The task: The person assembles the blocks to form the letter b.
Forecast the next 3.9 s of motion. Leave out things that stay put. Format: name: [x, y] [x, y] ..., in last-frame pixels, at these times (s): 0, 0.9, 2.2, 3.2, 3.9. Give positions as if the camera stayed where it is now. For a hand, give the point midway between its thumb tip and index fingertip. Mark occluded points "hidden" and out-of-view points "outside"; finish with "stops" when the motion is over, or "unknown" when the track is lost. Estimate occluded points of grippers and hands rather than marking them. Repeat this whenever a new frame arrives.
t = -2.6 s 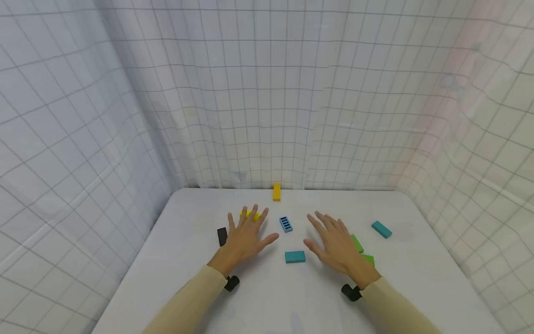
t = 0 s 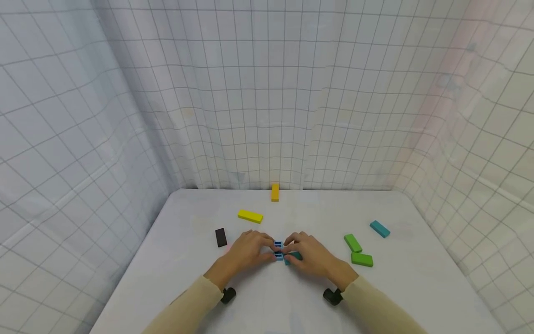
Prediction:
light blue ribbed block: [279, 250] [280, 260] [280, 265] [280, 274] [280, 274]
left hand: [268, 255] [269, 264] [271, 268] [271, 279] [272, 280]

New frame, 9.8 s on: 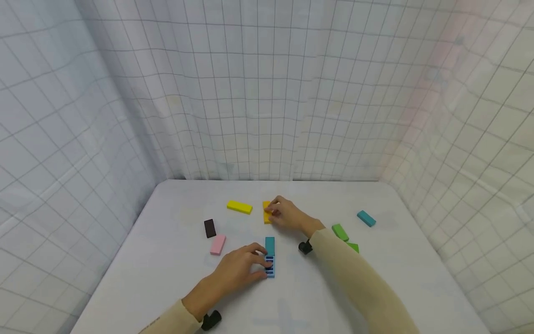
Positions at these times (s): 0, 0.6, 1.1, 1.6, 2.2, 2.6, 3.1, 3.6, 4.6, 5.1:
orange block: [267, 212] [268, 218] [268, 223] [271, 224] [270, 226] stops
right hand: [260, 214] [260, 221] [260, 226] [262, 227] [260, 228] [260, 232] [260, 232] [260, 230] [242, 208] [237, 209]

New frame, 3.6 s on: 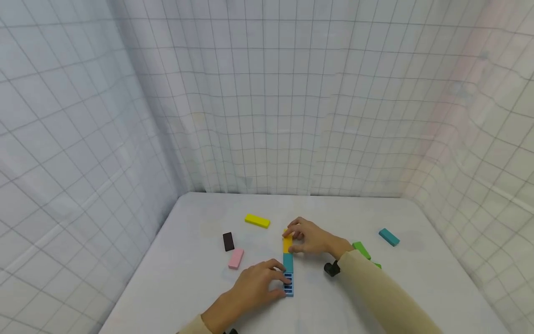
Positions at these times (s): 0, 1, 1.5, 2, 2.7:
right hand: [277, 243] [260, 220] [255, 221] stops

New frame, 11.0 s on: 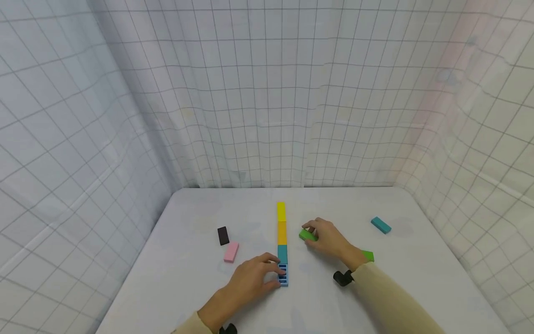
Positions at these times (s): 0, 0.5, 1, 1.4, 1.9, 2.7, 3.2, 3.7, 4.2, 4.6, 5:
green block: [309, 237] [302, 236] [299, 235] [297, 235] [296, 235] [297, 234] [298, 236] [296, 235] [296, 235] [293, 234] hidden
right hand: [295, 235] [289, 235] [286, 235] [284, 235] [284, 236] [284, 237] [285, 236] [284, 236] [282, 235] [272, 233] [251, 238]

